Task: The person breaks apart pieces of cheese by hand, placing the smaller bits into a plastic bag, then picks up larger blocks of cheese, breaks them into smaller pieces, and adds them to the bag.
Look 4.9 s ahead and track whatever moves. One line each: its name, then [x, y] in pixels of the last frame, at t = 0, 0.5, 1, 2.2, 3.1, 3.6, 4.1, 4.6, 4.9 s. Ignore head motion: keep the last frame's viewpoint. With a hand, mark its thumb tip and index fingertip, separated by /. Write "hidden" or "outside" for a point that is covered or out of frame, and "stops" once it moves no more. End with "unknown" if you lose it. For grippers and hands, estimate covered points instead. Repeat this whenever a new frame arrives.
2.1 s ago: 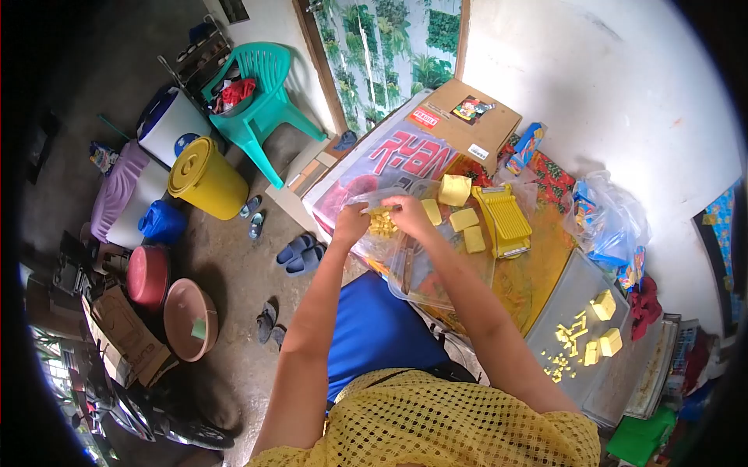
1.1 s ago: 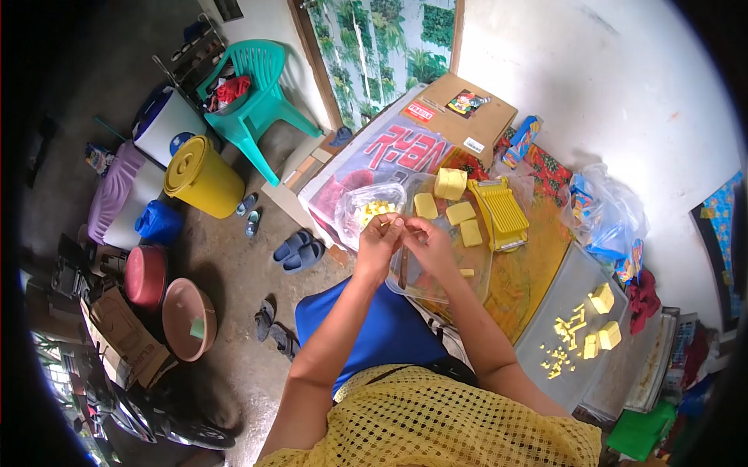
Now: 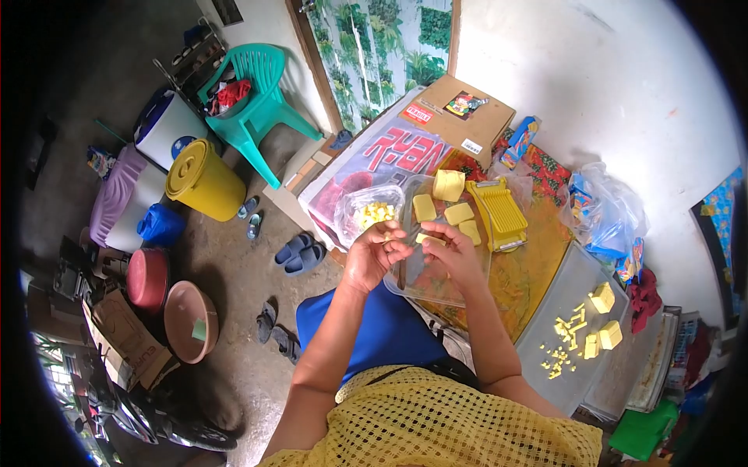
thin yellow cheese strip: [428, 239] [429, 242] [430, 244] [431, 245] [432, 246] [432, 249] [446, 257] [458, 267] [464, 267]
left hand: [383, 233]/[397, 225] [414, 238]/[418, 235] [404, 237]/[415, 239] [400, 239]/[411, 236] [404, 243]/[415, 239] [423, 249]/[426, 250] [424, 252]/[433, 249] [448, 262]/[452, 263] [443, 262]/[453, 261]
right hand: [426, 243]/[423, 230] [423, 245]/[422, 233] [426, 245]/[424, 234] [431, 250]/[428, 240] [434, 250]/[431, 239] [434, 254]/[432, 243] [450, 260]/[445, 249] [461, 272]/[458, 261] [469, 271]/[465, 259]

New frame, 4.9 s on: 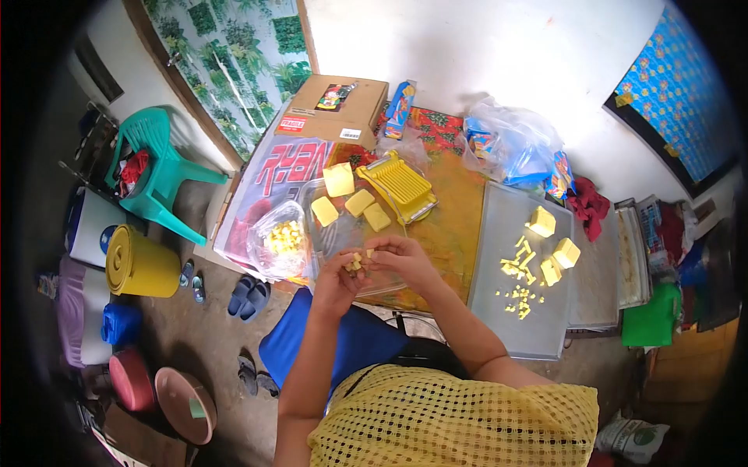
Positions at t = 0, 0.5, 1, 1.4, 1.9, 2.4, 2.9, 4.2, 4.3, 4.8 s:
clear plastic bag of cheese cubes: [282, 238] [282, 238] [282, 238] [287, 234] [282, 228] [279, 230] [275, 225] [269, 234] stops
thin yellow cheese strip: [369, 253] [385, 253] hidden hidden hidden hidden hidden hidden hidden hidden
yellow cheese slice: hidden hidden hidden hidden hidden hidden hidden [349, 267] [343, 269] [337, 276]
left hand: [348, 256]/[358, 251] [355, 250]/[367, 252] [301, 234]/[301, 239] [284, 222]/[275, 216] [265, 227]/[268, 214] [257, 246]/[252, 252] [247, 239]/[227, 226] [341, 267]/[341, 253] [338, 269]/[338, 256] [328, 272]/[332, 265]
right hand: [375, 255]/[368, 245] [366, 257]/[365, 246] [346, 250]/[342, 240] [294, 214]/[291, 203] [300, 214]/[288, 197] [303, 219]/[295, 198] [297, 224]/[293, 197] [349, 271]/[341, 247] [346, 274]/[336, 250] [340, 273]/[329, 257]

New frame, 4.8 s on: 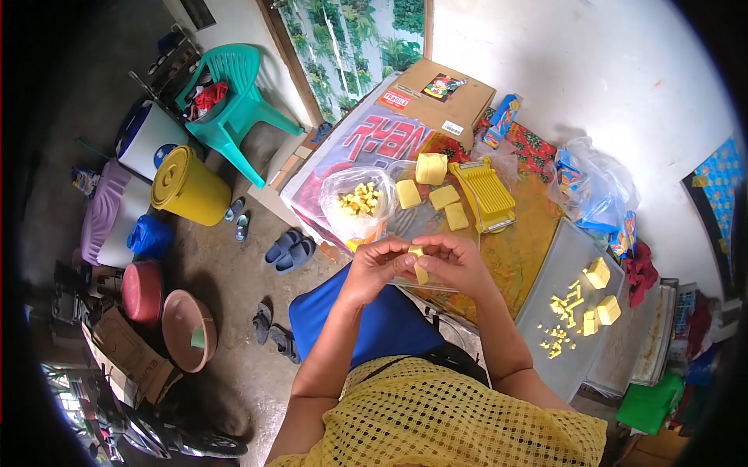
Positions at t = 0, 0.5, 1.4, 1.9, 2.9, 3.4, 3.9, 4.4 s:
yellow cheese slice: [418, 264] [417, 261] [407, 242] [411, 241] [428, 252] stops
yellow cheese strip: hidden [423, 247] [440, 238] hidden hidden hidden hidden hidden
left hand: [412, 257]/[417, 251] [408, 250]/[415, 245] [394, 238]/[401, 234] [402, 244]/[411, 235] [409, 259]/[413, 256] [416, 253]/[419, 250] [401, 242]/[411, 241] [419, 252]/[421, 247]
right hand: [423, 262]/[416, 243] [425, 255]/[418, 232] [440, 248]/[443, 231] [420, 251]/[417, 241] [428, 260]/[424, 246] [430, 258]/[427, 243] [433, 255]/[433, 239] [428, 260]/[427, 244]

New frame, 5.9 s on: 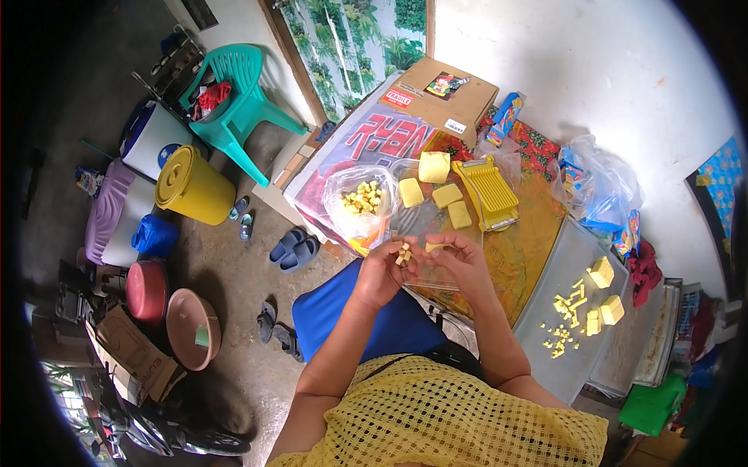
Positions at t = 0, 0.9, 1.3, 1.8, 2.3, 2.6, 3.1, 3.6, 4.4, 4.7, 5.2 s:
yellow cheese slice: [435, 246] [427, 250] [427, 249] [422, 246] [379, 205] [376, 198] [379, 200] [381, 204] [385, 212] [384, 211] [370, 194]
left hand: [400, 241]/[412, 240] [410, 247]/[419, 247] [411, 246]/[418, 244] [411, 248]/[417, 246] [359, 199]/[361, 200] [362, 189]/[361, 184] [362, 190]/[361, 188] [376, 206]/[378, 201] [378, 214]/[385, 212] [375, 213]/[382, 209] [355, 221]/[361, 223]
right hand: [434, 253]/[433, 238] [432, 257]/[431, 242] [433, 254]/[430, 239] [430, 249]/[428, 234] [381, 211]/[378, 199] [378, 203]/[376, 193] [380, 206]/[380, 194] [382, 210]/[378, 197] [391, 216]/[383, 206] [392, 214]/[383, 204] [370, 196]/[369, 186]

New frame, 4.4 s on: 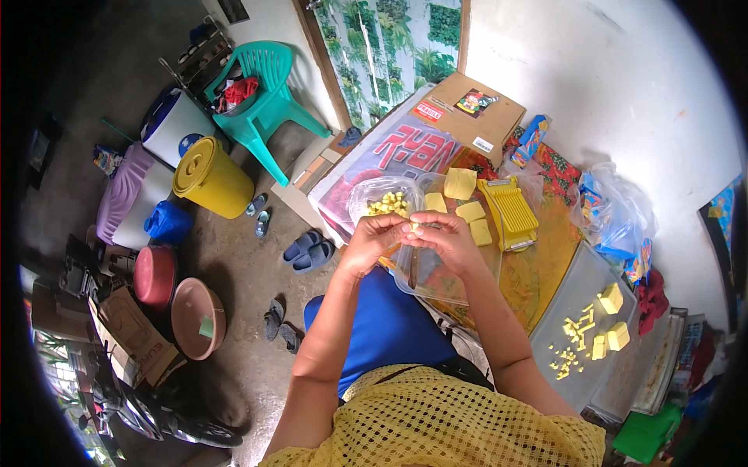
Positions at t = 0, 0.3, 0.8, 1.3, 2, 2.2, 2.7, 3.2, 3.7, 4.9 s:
yellow cheese slice: [414, 225] [413, 225] [397, 206] hidden hidden hidden hidden hidden hidden hidden
yellow cheese strip: hidden hidden hidden [460, 267] [465, 268] [465, 268] [463, 253] [438, 226] [447, 235] [445, 315]
left hand: [407, 227]/[413, 225] [404, 226]/[411, 223] [383, 231]/[388, 234] [407, 254]/[405, 256] [433, 278]/[429, 275] [433, 277]/[429, 273] [438, 269]/[436, 262] [430, 247]/[430, 244] [426, 252]/[433, 247] [412, 290]/[424, 291]
right hand: [420, 230]/[413, 219] [422, 228]/[412, 218] [398, 207]/[396, 197] [430, 225]/[429, 213] [464, 272]/[467, 262] [464, 273]/[468, 262] [463, 254]/[466, 236] [440, 238]/[443, 218] [447, 244]/[448, 227] [447, 307]/[443, 291]

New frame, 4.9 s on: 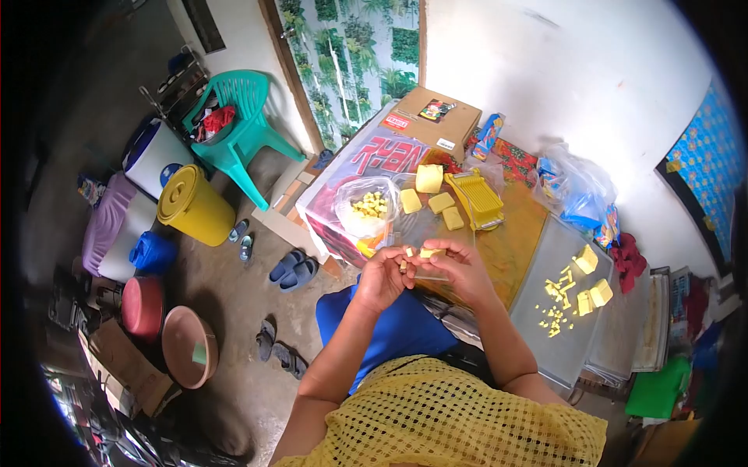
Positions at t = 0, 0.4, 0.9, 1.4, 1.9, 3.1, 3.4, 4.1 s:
yellow cheese strip: [431, 252] [435, 250] [412, 253] [395, 260] [400, 258] [405, 258] stops
left hand: [401, 249]/[411, 250] [403, 244]/[413, 249] [386, 250]/[394, 253] [384, 264]/[387, 258] [372, 260]/[380, 259] [378, 259]/[388, 258] [397, 265]/[402, 261] [380, 258]/[392, 257]
right hand: [432, 257]/[427, 246] [431, 257]/[430, 242] [409, 261]/[406, 244] [396, 266]/[394, 249] [405, 265]/[397, 253] [410, 266]/[405, 251] stops

